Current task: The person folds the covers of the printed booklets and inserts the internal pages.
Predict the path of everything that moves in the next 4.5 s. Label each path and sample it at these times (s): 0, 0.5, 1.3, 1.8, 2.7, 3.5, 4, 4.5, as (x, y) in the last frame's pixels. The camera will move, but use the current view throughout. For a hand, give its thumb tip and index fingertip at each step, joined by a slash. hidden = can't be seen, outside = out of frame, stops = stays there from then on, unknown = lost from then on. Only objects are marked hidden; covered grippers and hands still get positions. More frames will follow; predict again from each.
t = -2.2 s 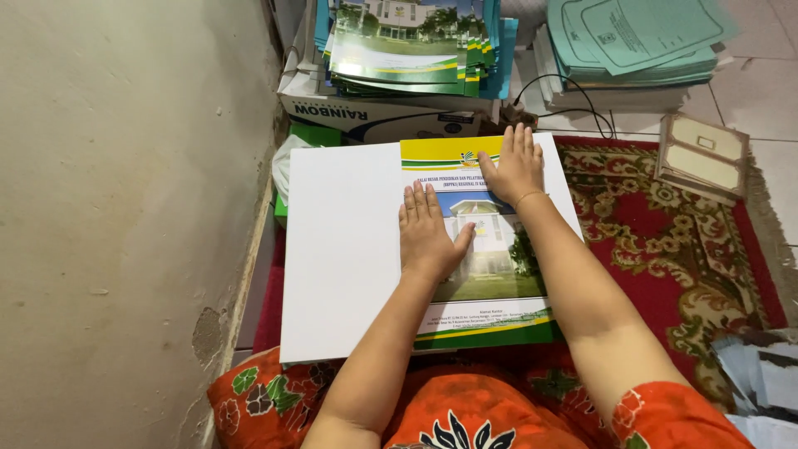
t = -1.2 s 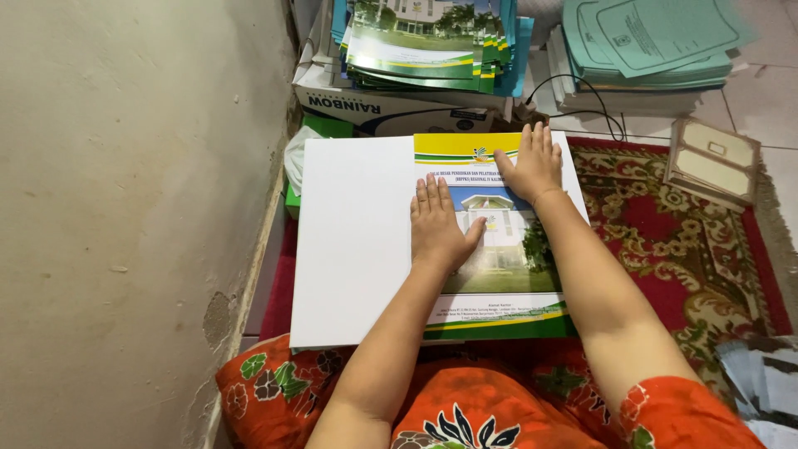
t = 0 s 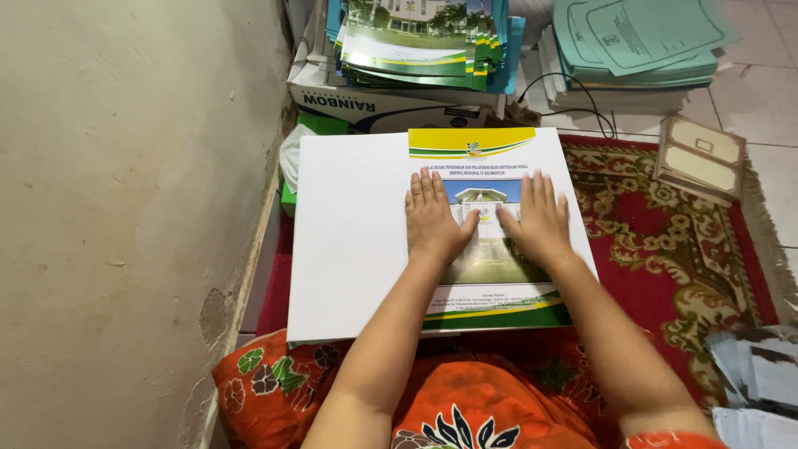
green and yellow printed booklet cover: (484, 226) (484, 224) (481, 224) (482, 223) (468, 228) (467, 220) stops
left hand: (478, 214)/(434, 176) (479, 214)/(435, 176) (477, 213)/(433, 176) (476, 211)/(431, 175) (479, 282)/(446, 221) (482, 315)/(438, 254) (444, 163)/(396, 139) (467, 272)/(427, 224)
right hand: (496, 207)/(525, 176) (490, 206)/(521, 174) (502, 276)/(533, 236) (489, 154)/(518, 131) (489, 254)/(517, 216) (486, 243)/(514, 208) stops

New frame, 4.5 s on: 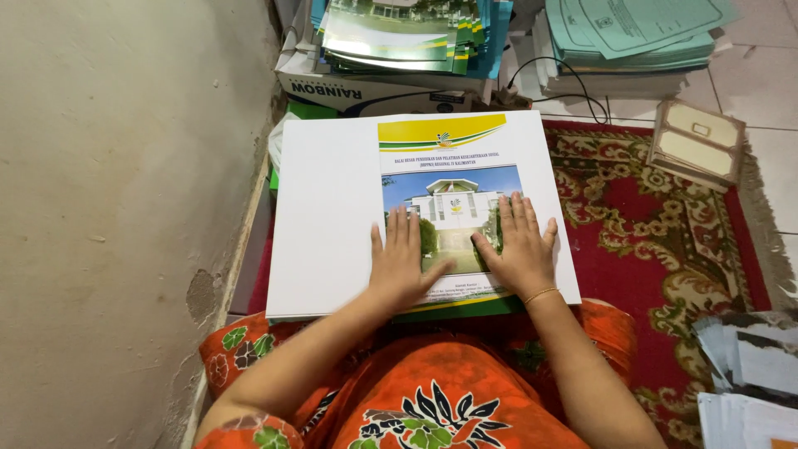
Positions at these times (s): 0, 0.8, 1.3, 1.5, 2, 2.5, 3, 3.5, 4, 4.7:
left hand: (454, 263)/(415, 216) (458, 301)/(416, 241) (435, 148)/(391, 122) (446, 231)/(405, 189) (444, 183)/(399, 152) (458, 237)/(412, 198) (445, 247)/(442, 214) (455, 241)/(425, 197) (399, 253)/(373, 240) (383, 294)/(371, 256)
right hand: (472, 233)/(500, 199) (473, 230)/(500, 196) (472, 230)/(501, 195) (472, 229)/(500, 195) (471, 232)/(499, 197) (470, 227)/(500, 193) (448, 254)/(441, 219) (460, 231)/(478, 198) (531, 254)/(539, 245) (533, 283)/(533, 259)

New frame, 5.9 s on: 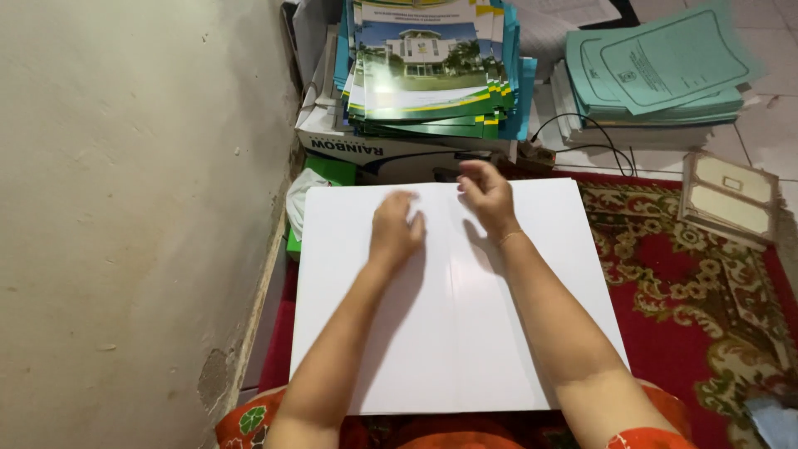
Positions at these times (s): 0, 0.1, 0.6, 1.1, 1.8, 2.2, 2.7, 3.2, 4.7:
left hand: (418, 213)/(418, 196) (435, 255)/(429, 229) (430, 268)/(427, 239) (433, 266)/(431, 236) (435, 263)/(433, 233) (435, 258)/(431, 229) (436, 257)/(430, 226) (434, 255)/(432, 226) (435, 248)/(432, 221)
right hand: (462, 182)/(461, 166) (440, 192)/(440, 187) (443, 250)/(442, 224) (438, 267)/(440, 232) (453, 339)/(452, 300) (432, 195)/(439, 168) (453, 316)/(453, 277) (437, 217)/(445, 188) (444, 243)/(447, 212)

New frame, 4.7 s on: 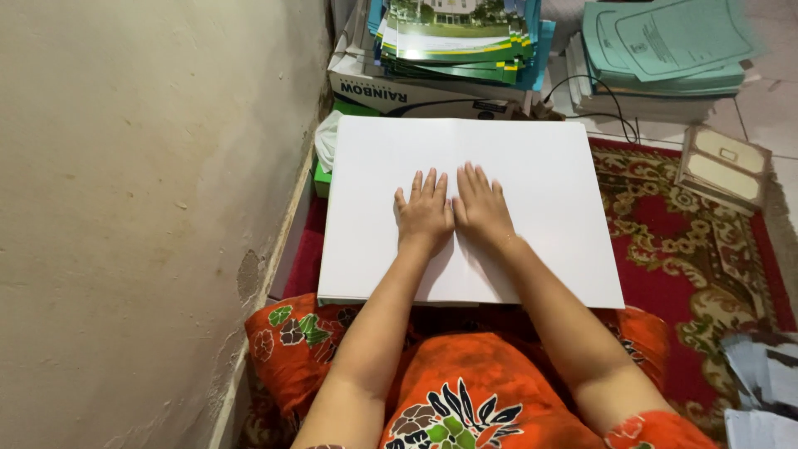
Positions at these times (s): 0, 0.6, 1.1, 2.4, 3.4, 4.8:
right hand: (455, 199)/(459, 171) (452, 158)/(458, 134) (459, 277)/(458, 241) (552, 275)/(566, 244) (452, 151)/(457, 128) (458, 288)/(456, 249)

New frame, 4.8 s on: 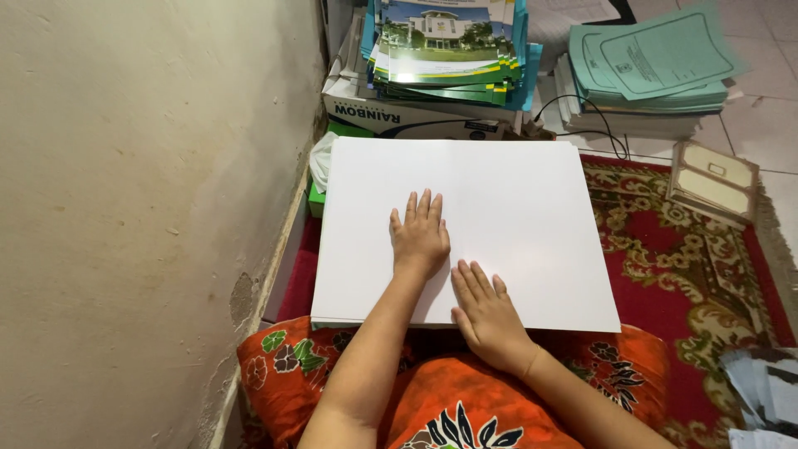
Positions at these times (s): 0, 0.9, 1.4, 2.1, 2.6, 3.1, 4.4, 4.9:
left hand: (442, 222)/(438, 195) (442, 221)/(442, 197) (441, 216)/(437, 190) (490, 221)/(457, 187) (496, 236)/(476, 190) (483, 222)/(488, 183) (500, 231)/(469, 187) (369, 319)/(321, 284)
right hand: (454, 310)/(452, 271) (452, 236)/(456, 206) (570, 301)/(584, 269) (559, 280)/(591, 253) stops

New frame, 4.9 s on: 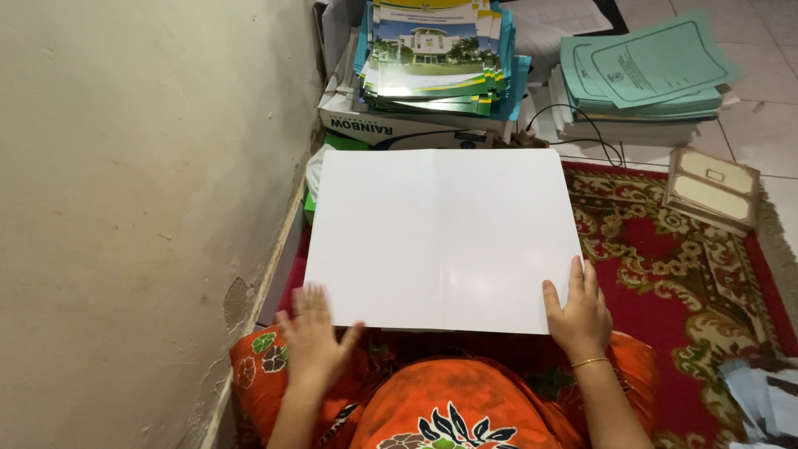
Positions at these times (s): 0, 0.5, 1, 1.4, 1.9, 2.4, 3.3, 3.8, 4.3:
left hand: (362, 320)/(317, 287) (484, 252)/(446, 211) (483, 240)/(452, 196) (487, 282)/(459, 230) (487, 249)/(458, 207) (481, 214)/(453, 178) (367, 301)/(311, 272) (481, 196)/(444, 164) (478, 300)/(457, 245)

